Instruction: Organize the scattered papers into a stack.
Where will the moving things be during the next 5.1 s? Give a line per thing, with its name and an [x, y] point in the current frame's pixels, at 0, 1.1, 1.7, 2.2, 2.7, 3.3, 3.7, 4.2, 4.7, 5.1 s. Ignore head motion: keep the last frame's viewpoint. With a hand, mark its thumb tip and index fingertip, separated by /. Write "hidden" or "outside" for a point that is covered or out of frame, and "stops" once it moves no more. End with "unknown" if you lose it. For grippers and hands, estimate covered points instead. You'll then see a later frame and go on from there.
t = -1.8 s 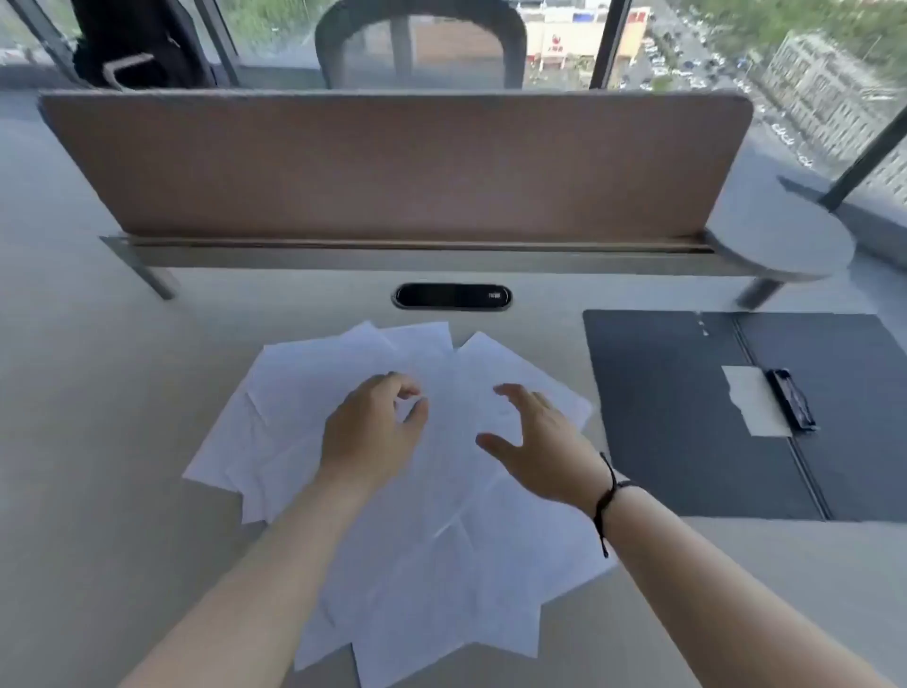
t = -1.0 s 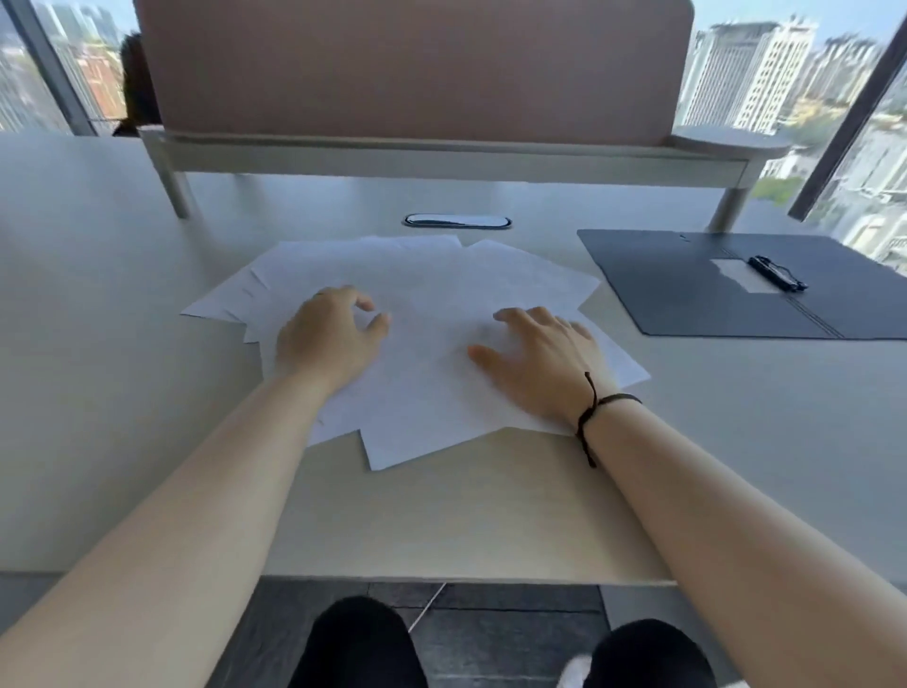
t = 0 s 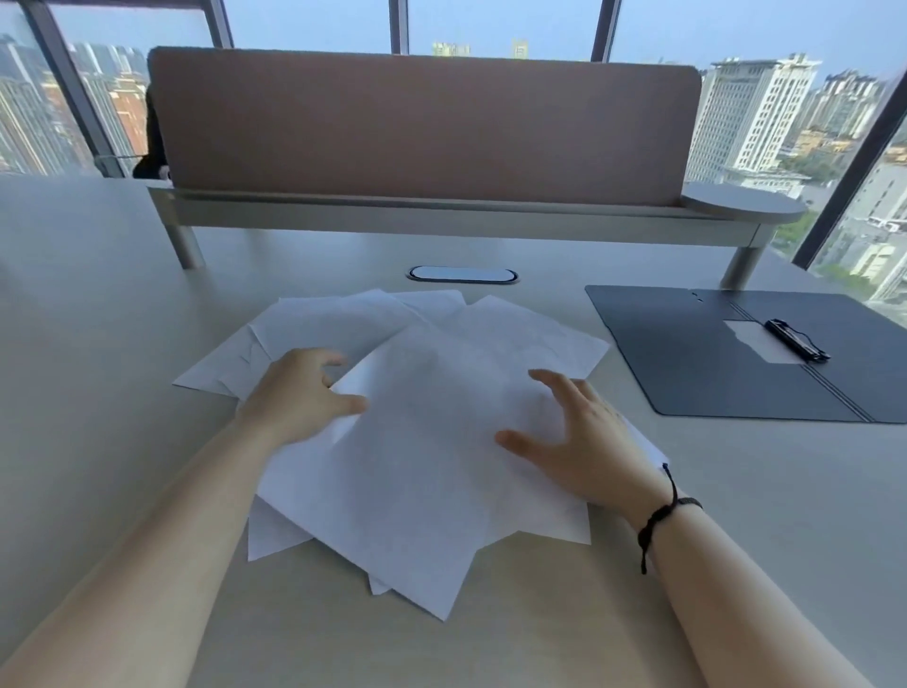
white paper sheets: [418, 440] [391, 402] [398, 414] [384, 411] [433, 411] [429, 410] [405, 412] [403, 410] [408, 392] [408, 419]
left hand: [368, 401]/[353, 367] [303, 338]/[305, 348] [317, 338]/[263, 336] [331, 332]/[302, 336] [385, 361]/[386, 351] [417, 359]/[418, 351] [356, 347]/[352, 362] [319, 340]/[317, 342] [345, 317]/[350, 298] [318, 351]/[310, 375]
right hand: [497, 431]/[528, 369] [442, 346]/[488, 333] [433, 330]/[462, 338] [423, 385]/[438, 389] [505, 376]/[503, 375] [518, 381]/[548, 349] [545, 361]/[583, 337] [501, 381]/[541, 342] [501, 355]/[528, 330] [489, 382]/[554, 349]

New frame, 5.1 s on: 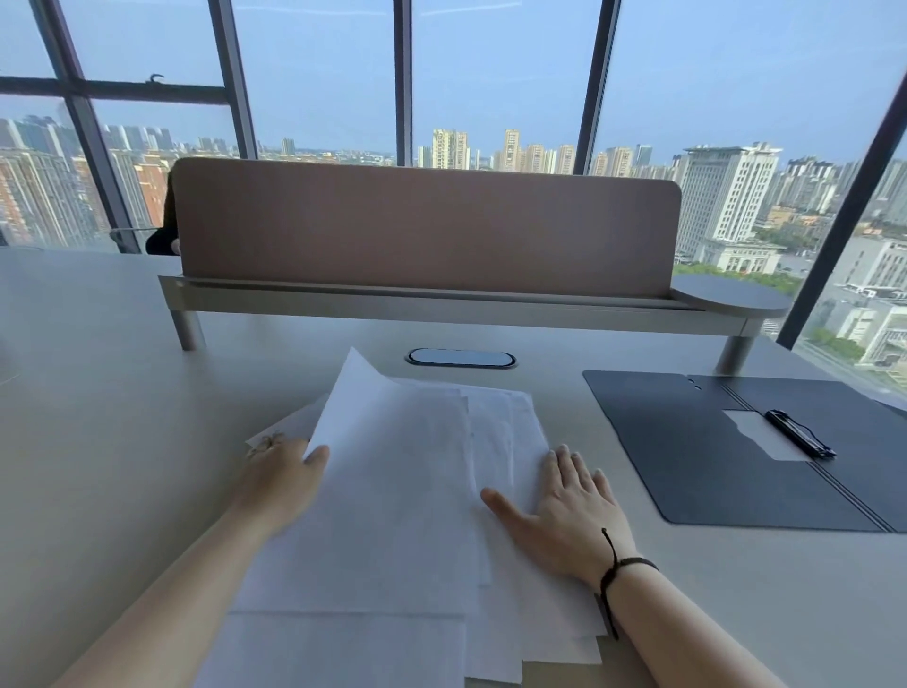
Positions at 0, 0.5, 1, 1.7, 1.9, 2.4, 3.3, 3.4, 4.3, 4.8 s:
white paper sheets: [404, 518] [399, 520] [390, 522] [394, 518] [405, 511] [403, 510] [431, 527] [432, 525] [438, 523] [443, 459]
left hand: [314, 447]/[303, 472] [329, 444]/[326, 459] [313, 435]/[292, 473] [300, 452]/[289, 492] [335, 444]/[329, 478] [305, 457]/[260, 436] [371, 469]/[355, 445] [380, 476]/[353, 441] [395, 503]/[347, 449] [376, 443]/[362, 417]
right hand: [490, 488]/[555, 445] [474, 531]/[532, 465] [490, 489]/[529, 451] [486, 507]/[514, 455] [460, 501]/[486, 446] [495, 524]/[534, 460] [482, 533]/[521, 461] [483, 517]/[522, 467] [496, 459]/[536, 445] [523, 447]/[511, 405]

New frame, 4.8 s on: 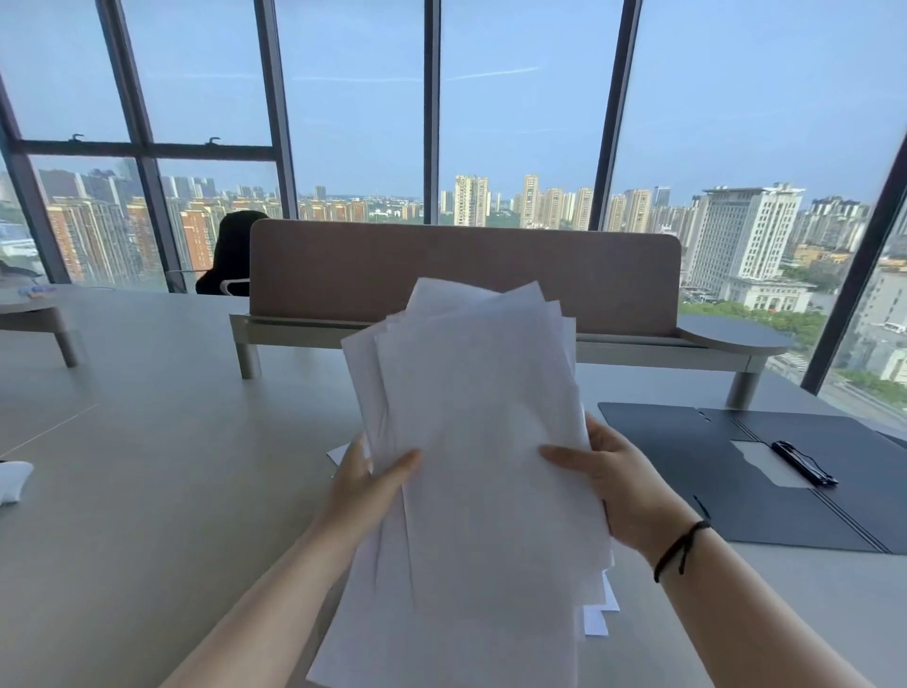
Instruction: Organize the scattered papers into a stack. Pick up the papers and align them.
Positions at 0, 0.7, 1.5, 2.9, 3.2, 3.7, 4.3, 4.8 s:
white paper sheets: [475, 468] [483, 401] [481, 333] [474, 459] [475, 455] [471, 433] [339, 402] [360, 407]
left hand: [419, 453]/[407, 432] [417, 353]/[408, 333] [410, 303]/[410, 285] [401, 309]/[424, 295] [421, 429]/[433, 407] [435, 477]/[433, 461] [371, 441]/[368, 444] [373, 446]/[378, 447]
right hand: [541, 458]/[531, 424] [537, 361]/[534, 346] [541, 326]/[533, 339] [549, 342]/[554, 290] [523, 454]/[512, 455] [517, 491]/[512, 485] [507, 472]/[521, 483] [453, 451]/[485, 413]

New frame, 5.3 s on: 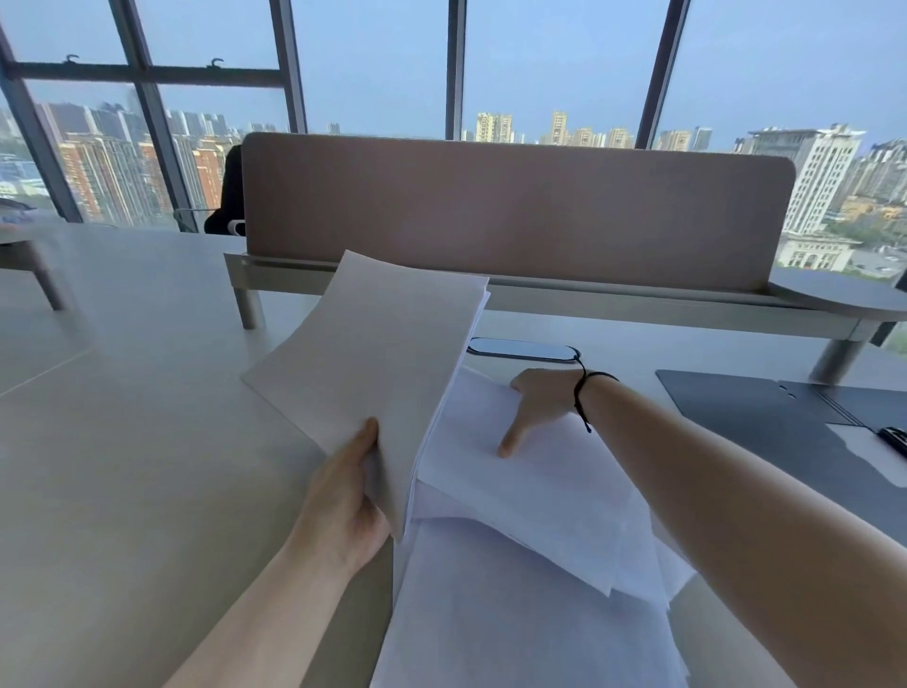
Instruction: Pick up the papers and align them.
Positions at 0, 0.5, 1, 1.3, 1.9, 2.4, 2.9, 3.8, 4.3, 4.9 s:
white paper sheets: [376, 376] [359, 369] [347, 378] [362, 386] [351, 381] [448, 454] [519, 502] [587, 411] [579, 410] [596, 457]
left hand: [391, 420]/[407, 409] [366, 416]/[379, 430] [345, 429]/[372, 419] [361, 436]/[384, 431] [351, 433]/[376, 417] [399, 442]/[411, 435] [451, 496]/[445, 453] [526, 348]/[513, 293] [507, 334]/[516, 310] [489, 236]/[527, 140]
right hand: [499, 460]/[518, 423] [601, 380]/[607, 388] [598, 511]/[639, 471] [568, 496]/[636, 474] [562, 455]/[626, 421] [552, 491]/[541, 493] [612, 481]/[586, 467] [686, 351]/[700, 315] [675, 366]/[662, 373] [793, 295]/[754, 199]

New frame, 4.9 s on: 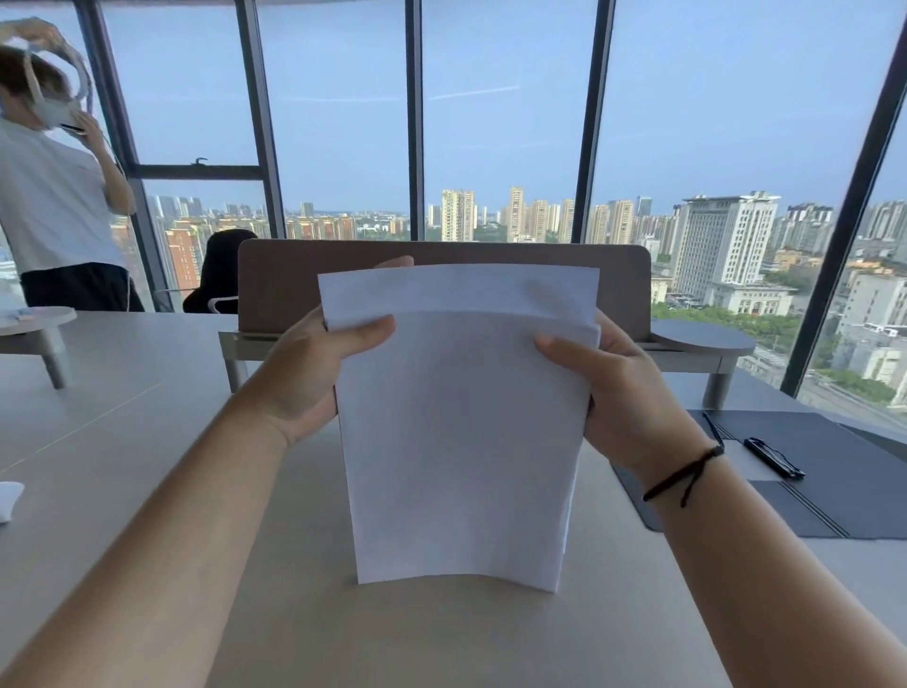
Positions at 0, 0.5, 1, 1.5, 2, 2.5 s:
white paper sheets: [461, 433] [459, 442] [461, 445] [460, 398] [456, 434] [458, 457]
left hand: [399, 324]/[413, 280] [410, 337]/[417, 302] [396, 340]/[400, 308] [420, 405]/[417, 390] [418, 498]/[416, 475] [403, 478]/[418, 488]
right hand: [543, 345]/[523, 301] [527, 344]/[530, 311] [532, 372]/[518, 352] [505, 409]/[502, 407] [495, 504]/[488, 501] [500, 531]/[492, 533]

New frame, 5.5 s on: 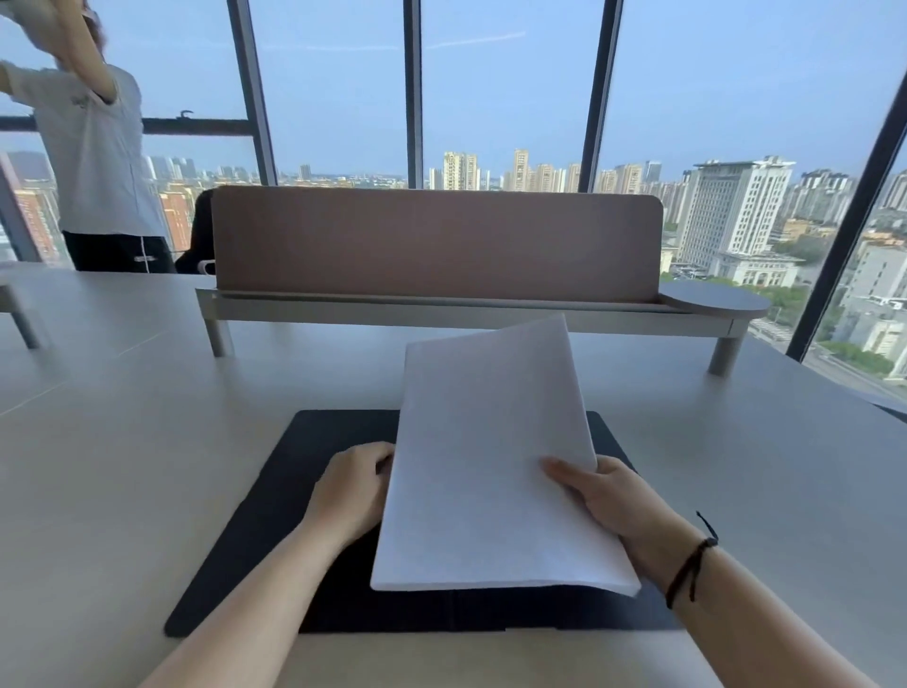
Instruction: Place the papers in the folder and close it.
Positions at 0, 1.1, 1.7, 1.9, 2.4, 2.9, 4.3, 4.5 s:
white paper sheets: [489, 468] [593, 497] [584, 493] [575, 495] [556, 508] [564, 518] [555, 510] [556, 512]
black clip folder: [425, 518] [452, 518] [447, 517] stops
left hand: [397, 452]/[408, 471] [496, 481]/[485, 444] [470, 458]/[468, 437] [462, 458]/[467, 440] [470, 460]/[467, 440] [483, 466]/[465, 442] [298, 415]/[283, 452] [241, 406]/[254, 446]
right hand: [542, 462]/[533, 478] [641, 485]/[634, 495] [633, 481]/[623, 491] [625, 481]/[614, 492] [605, 490]/[597, 499] [611, 482]/[608, 486] [568, 517]/[568, 473] [566, 520]/[566, 473]

